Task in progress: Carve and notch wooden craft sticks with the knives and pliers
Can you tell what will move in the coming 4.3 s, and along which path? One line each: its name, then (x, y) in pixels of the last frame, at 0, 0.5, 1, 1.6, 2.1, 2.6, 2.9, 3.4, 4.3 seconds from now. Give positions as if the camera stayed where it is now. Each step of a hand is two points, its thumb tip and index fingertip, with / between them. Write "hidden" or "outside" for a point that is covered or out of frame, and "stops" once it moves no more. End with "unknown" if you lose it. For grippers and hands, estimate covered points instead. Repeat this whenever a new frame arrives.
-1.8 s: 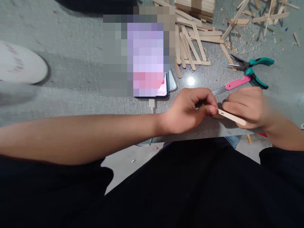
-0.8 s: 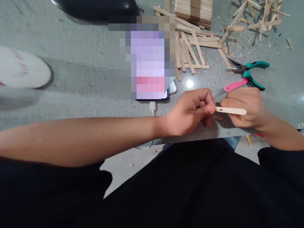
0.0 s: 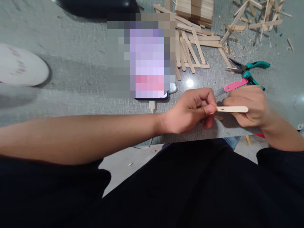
wooden craft stick with a slot: (228, 109) (229, 110) (228, 111) (228, 109) (227, 109) (230, 114) (230, 116) (229, 114) (227, 114)
left hand: (233, 110)/(211, 112) (233, 111)/(213, 114) (234, 111)/(213, 114) (235, 112)/(212, 115) (225, 116)/(210, 116) (222, 120)/(209, 120) (220, 120)/(209, 120) (228, 120)/(210, 119) (221, 117)/(208, 116)
right hand: (221, 111)/(223, 112) (222, 109)/(223, 113) (223, 110)/(221, 112) (222, 110)/(222, 113) (218, 113)/(229, 121) (223, 118)/(234, 124) (224, 117)/(231, 125) (229, 111)/(227, 118) (228, 110)/(224, 115)

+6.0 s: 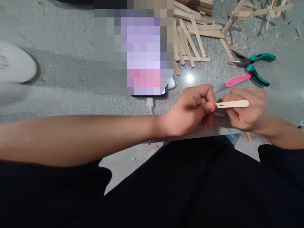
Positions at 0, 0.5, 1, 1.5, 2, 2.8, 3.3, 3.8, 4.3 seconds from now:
wooden craft stick with a slot: (228, 104) (228, 104) (229, 104) (229, 101) (228, 106) (231, 114) (226, 90) stops
blue utility knife: hidden hidden hidden hidden hidden hidden (241, 101) (235, 99) (234, 98)
left hand: (233, 109)/(209, 110) (232, 107)/(208, 110) (229, 106)/(208, 108) (233, 105)/(211, 106) (237, 113)/(211, 111) (230, 116)/(212, 118) (225, 96)/(208, 102) stops
right hand: (223, 103)/(221, 106) (221, 104)/(221, 103) (225, 103)/(226, 102) (225, 103)/(224, 101) (222, 107)/(222, 108) (227, 113)/(232, 119) (228, 99)/(229, 105) (221, 98)/(220, 98) (220, 98)/(218, 100)

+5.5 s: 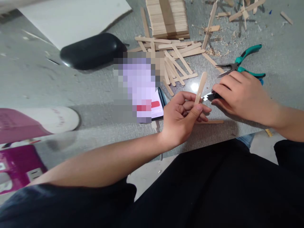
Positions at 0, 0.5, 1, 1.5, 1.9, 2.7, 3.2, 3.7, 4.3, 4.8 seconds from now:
wooden craft stick with a slot: (200, 91) (180, 84) (171, 76) (200, 97) (210, 106) (215, 109) (202, 114) (200, 106) (202, 114) (205, 121)
blue utility knife: (230, 91) (237, 90) stops
narrow wooden craft stick: (210, 122) (206, 120) (216, 122) (216, 103) (217, 109) (215, 112) (214, 114) (217, 107) (215, 115) (216, 121)
left hand: (209, 103)/(197, 104) (196, 97)/(195, 114) (156, 63)/(173, 108) (196, 101)/(189, 123) (206, 111)/(201, 132) (214, 121)/(200, 136) (208, 114)/(210, 113) (208, 107)/(210, 104) (210, 113)/(212, 113) (207, 117)/(212, 126)
right hand: (214, 99)/(218, 93) (219, 115)/(220, 121) (225, 118)/(227, 124) (218, 105)/(211, 107) (219, 110)/(210, 111) (217, 114)/(216, 116) (214, 115)/(214, 115) (217, 108)/(220, 111) (215, 115)/(219, 118) (216, 123)/(218, 125)

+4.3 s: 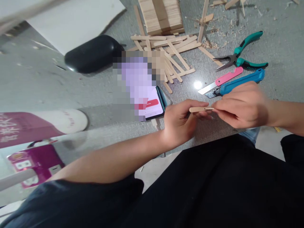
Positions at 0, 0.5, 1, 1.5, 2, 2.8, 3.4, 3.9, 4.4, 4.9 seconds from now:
wooden craft stick with a slot: (200, 110) (204, 116) (203, 117) (203, 117) (213, 103) (218, 112) (215, 127) (216, 128) (217, 126) (224, 116)
narrow wooden craft stick: (213, 110) (213, 116) (212, 118) (212, 118) hidden hidden hidden hidden hidden hidden
left hand: (208, 108)/(211, 108) (205, 112)/(211, 121) (201, 115)/(209, 123) (206, 116)/(208, 121) (210, 111)/(210, 104) (212, 115)/(210, 117) (216, 121)/(203, 131) (211, 118)/(204, 130) (220, 121)/(207, 131) (221, 119)/(212, 127)
right hand: (215, 111)/(219, 113) (215, 119)/(218, 120) (215, 118)/(217, 124) (212, 118)/(216, 122) (211, 108)/(214, 107) (217, 112)/(216, 114) (213, 122)/(214, 124) (213, 121)/(216, 125) (212, 123)/(215, 124) (211, 116)/(219, 114)

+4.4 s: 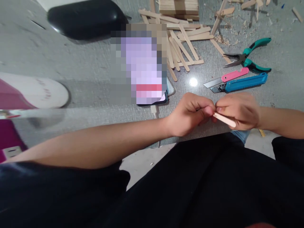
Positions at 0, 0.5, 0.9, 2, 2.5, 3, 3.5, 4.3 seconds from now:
wooden craft stick with a slot: (222, 119) (229, 111) (229, 112) (211, 79) (209, 87) (217, 95) (219, 99) (220, 111)
blue utility knife: (241, 83) (241, 83) (241, 83) (238, 85) (239, 84) (238, 88) (239, 90) (236, 98)
left hand: (227, 114)/(210, 124) (229, 112)/(215, 121) (229, 108)/(215, 121) (209, 88)/(211, 99) (200, 91)/(201, 109) (212, 96)/(204, 115) (214, 99)/(208, 117) (220, 103)/(208, 119)
right hand: (216, 116)/(218, 118) (217, 108)/(222, 109) (216, 110)/(223, 109) (225, 96)/(230, 82) (232, 95)/(221, 83) (239, 101)/(223, 89) (240, 101)/(222, 91) (242, 105)/(224, 103)

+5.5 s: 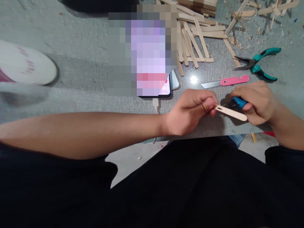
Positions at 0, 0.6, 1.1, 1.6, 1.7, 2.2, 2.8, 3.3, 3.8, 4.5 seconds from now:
wooden craft stick with a slot: (228, 111) (228, 107) (229, 116) (229, 122) (228, 122) (227, 118) (227, 115) (227, 110) (225, 108) (226, 103)
blue utility knife: (241, 103) (243, 101) (243, 104) (243, 107) (242, 108) (241, 105) (240, 104) (240, 102) (240, 100) (242, 96)
left hand: (231, 98)/(210, 118) (229, 97)/(211, 117) (230, 106)/(212, 121) (233, 111)/(215, 124) (232, 111)/(216, 123) (232, 107)/(214, 121) (231, 104)/(213, 120) (233, 99)/(212, 118) (233, 94)/(211, 113) (230, 94)/(211, 112)
right hand: (239, 111)/(228, 104) (245, 111)/(231, 106) (247, 112)/(231, 110) (247, 117)/(230, 112) (249, 117)/(231, 112) (245, 115)/(231, 111) (240, 114)/(227, 108) (240, 111)/(228, 104) (237, 109)/(227, 101) (241, 105)/(230, 97)

